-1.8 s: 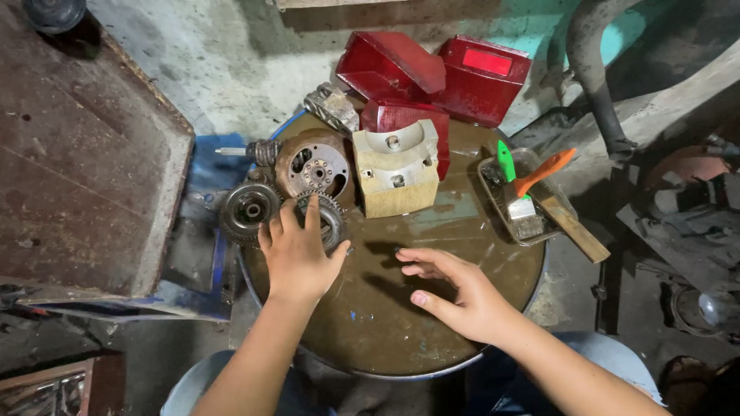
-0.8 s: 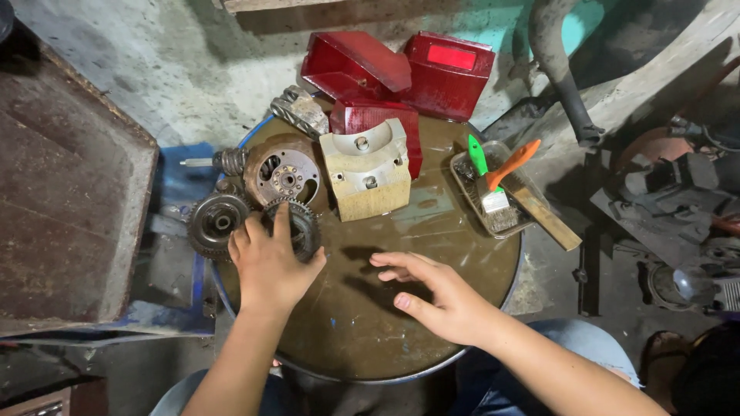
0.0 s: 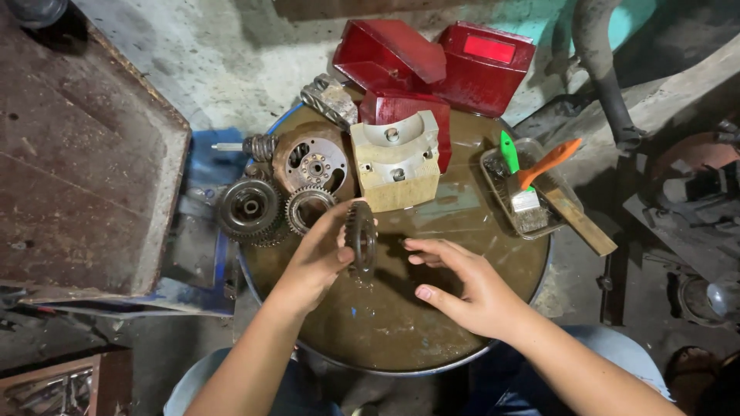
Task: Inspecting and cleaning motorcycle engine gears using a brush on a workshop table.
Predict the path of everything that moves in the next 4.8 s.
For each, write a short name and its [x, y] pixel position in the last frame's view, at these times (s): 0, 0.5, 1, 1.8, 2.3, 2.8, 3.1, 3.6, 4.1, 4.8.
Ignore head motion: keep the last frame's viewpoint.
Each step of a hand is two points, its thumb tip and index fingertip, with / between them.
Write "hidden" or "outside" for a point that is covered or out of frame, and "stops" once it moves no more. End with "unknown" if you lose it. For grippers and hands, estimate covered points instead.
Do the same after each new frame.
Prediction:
dark steel ring gear: [361, 242] [372, 247] [388, 253] [398, 252] [402, 250] [398, 272] [402, 273] [403, 266] [401, 262] [395, 261]
left hand: [351, 251]/[362, 204] [392, 282]/[359, 205] [401, 280]/[401, 231] [375, 249]/[360, 210] [371, 244]/[368, 225] [382, 261]/[383, 239] [386, 268]/[390, 255] [389, 270]/[390, 259] [387, 267]/[386, 256] [381, 263]/[379, 252]
right hand: [416, 291]/[406, 244] [414, 288]/[407, 246] [414, 278]/[417, 260] [431, 252]/[428, 240] [438, 247]/[433, 235] [426, 269]/[421, 255] [424, 267]/[415, 261] [424, 266]/[415, 262] [431, 261]/[425, 247] [545, 164]/[567, 148]

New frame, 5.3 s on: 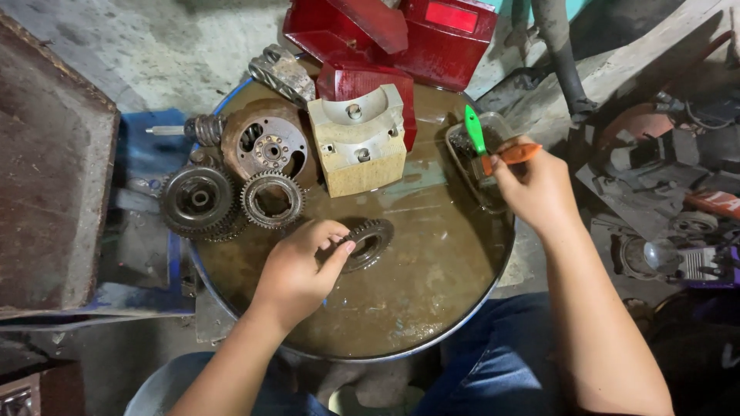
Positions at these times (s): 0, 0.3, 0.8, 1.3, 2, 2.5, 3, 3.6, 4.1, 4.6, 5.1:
orange-handled paintbrush: [499, 159] [523, 143] [516, 147] [513, 148] [514, 146] [504, 149] [493, 162] [494, 164] [509, 151] [519, 144] [506, 155]
right hand: [493, 164]/[498, 156] [533, 140]/[528, 135] [524, 145]/[519, 138] [519, 146]/[513, 140] [517, 144]/[514, 140] [501, 152]/[499, 146] [488, 165]/[483, 157] [492, 166]/[487, 158] [516, 147]/[509, 141] [522, 145]/[513, 141] [504, 155]/[499, 149]

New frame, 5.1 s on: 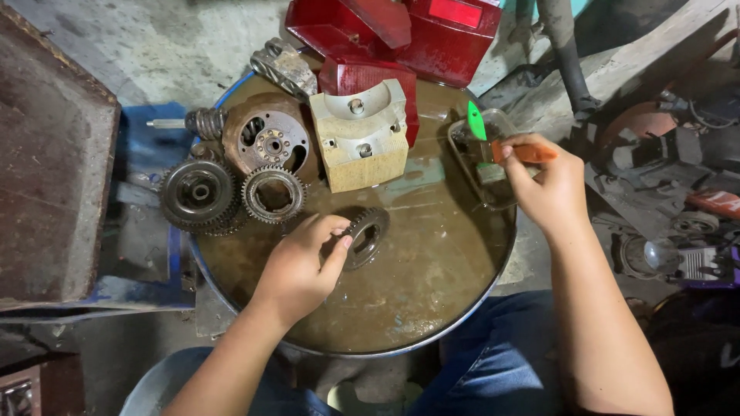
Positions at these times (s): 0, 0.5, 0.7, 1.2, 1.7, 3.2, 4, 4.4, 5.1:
orange-handled paintbrush: [509, 151] [502, 157] [515, 144] [475, 185] [415, 246] [384, 291] [395, 280] [408, 252] [385, 288]
right hand: [507, 152]/[502, 145] [502, 157]/[496, 151] [520, 143]/[516, 138] [467, 182]/[460, 181] [417, 259]/[410, 260] [380, 314]/[379, 310] [399, 298]/[395, 290] [411, 273]/[407, 263] [383, 305]/[381, 300]

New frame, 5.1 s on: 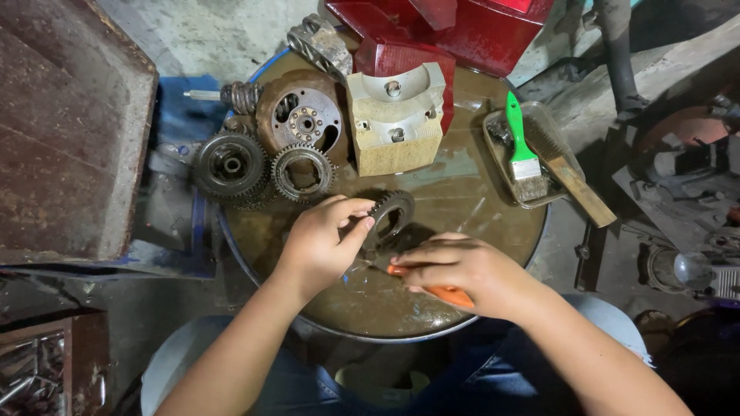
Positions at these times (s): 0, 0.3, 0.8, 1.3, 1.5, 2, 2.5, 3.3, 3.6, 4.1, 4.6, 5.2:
dark steel ring gear: [387, 221] [386, 220] [384, 222] [386, 221] [386, 222] [387, 222] [387, 222] [385, 221] [385, 220] [385, 222] [401, 232] [399, 237]
orange-handled paintbrush: [410, 275] [424, 257] [443, 233] [444, 236] [448, 229] [417, 268] [416, 281] [427, 259] [421, 267] [476, 206] [500, 182] [565, 148]
left hand: [366, 220]/[373, 206] [367, 221]/[374, 208] [365, 220]/[373, 209] [364, 220]/[371, 208] [365, 220]/[371, 209] [363, 218]/[371, 207] [363, 220]/[370, 209] [362, 221]/[369, 208] [361, 219]/[368, 206] [367, 222]/[375, 209] [381, 233]/[393, 220] [376, 235]/[394, 224]
right hand: [407, 291]/[405, 286] [424, 277]/[416, 272] [443, 250]/[436, 246] [444, 249]/[436, 244] [443, 245]/[438, 240] [413, 288]/[405, 282] [421, 295]/[416, 291] [429, 276]/[425, 269] [423, 283]/[417, 279] [475, 212]/[466, 209] [511, 176]/[501, 169] [575, 143]/[566, 144]

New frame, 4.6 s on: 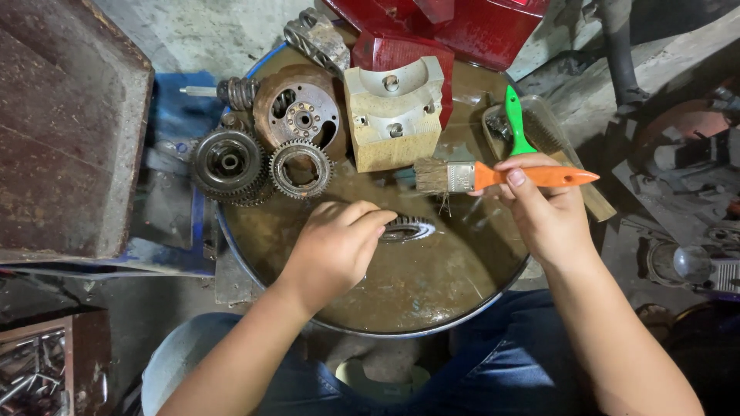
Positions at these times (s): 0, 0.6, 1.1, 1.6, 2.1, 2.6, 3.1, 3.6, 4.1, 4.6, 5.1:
dark steel ring gear: [400, 228] [399, 233] [400, 234] [396, 238] [383, 235] [380, 235] [382, 236] [389, 242] stops
orange-handled paintbrush: [499, 177] [566, 142] [551, 143] [547, 144] [547, 143] [540, 147] [537, 147] [529, 151] [566, 132] [541, 143] [527, 152]
left hand: [380, 229]/[392, 216] [375, 231]/[393, 220] [375, 231]/[394, 221] [397, 240]/[392, 220] [386, 236]/[387, 221] [364, 232]/[381, 207] [367, 234]/[383, 211] [376, 240]/[389, 216] [381, 243]/[391, 220] [382, 240]/[387, 223] [380, 239]/[385, 220]
right hand: [511, 171]/[501, 164] [575, 136]/[567, 138] [553, 140]/[548, 138] [551, 140]/[546, 138] [551, 140]/[545, 141] [544, 144]/[538, 143] [538, 143]/[532, 146] [523, 150]/[521, 145] [574, 130]/[568, 130] [541, 140]/[537, 141] [524, 153]/[521, 146]

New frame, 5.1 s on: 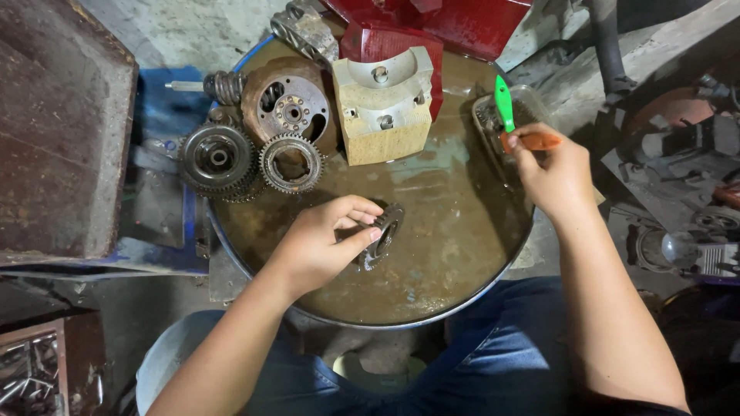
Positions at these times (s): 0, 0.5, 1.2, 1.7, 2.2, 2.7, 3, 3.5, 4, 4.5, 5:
orange-handled paintbrush: [517, 142] [517, 150] [433, 218] [409, 255] [400, 282] [429, 239] [433, 222] [438, 225] [432, 227] [574, 120] [553, 125]
left hand: [372, 232]/[377, 213] [347, 216]/[358, 193] [342, 221]/[343, 202] [346, 214]/[339, 202] [354, 219]/[344, 206] [355, 220]/[354, 207] [354, 220]/[356, 206] [355, 217]/[357, 209] [356, 218]/[359, 212] [359, 220]/[361, 211] [362, 222]/[362, 215]
right hand: [514, 143]/[511, 136] [511, 146]/[506, 143] [430, 228]/[425, 224] [403, 278]/[401, 269] [398, 300]/[396, 292] [424, 253]/[419, 250] [429, 236]/[422, 233] [435, 234]/[427, 233] [427, 240]/[419, 235] [576, 113]/[571, 111] [543, 130]/[538, 120]

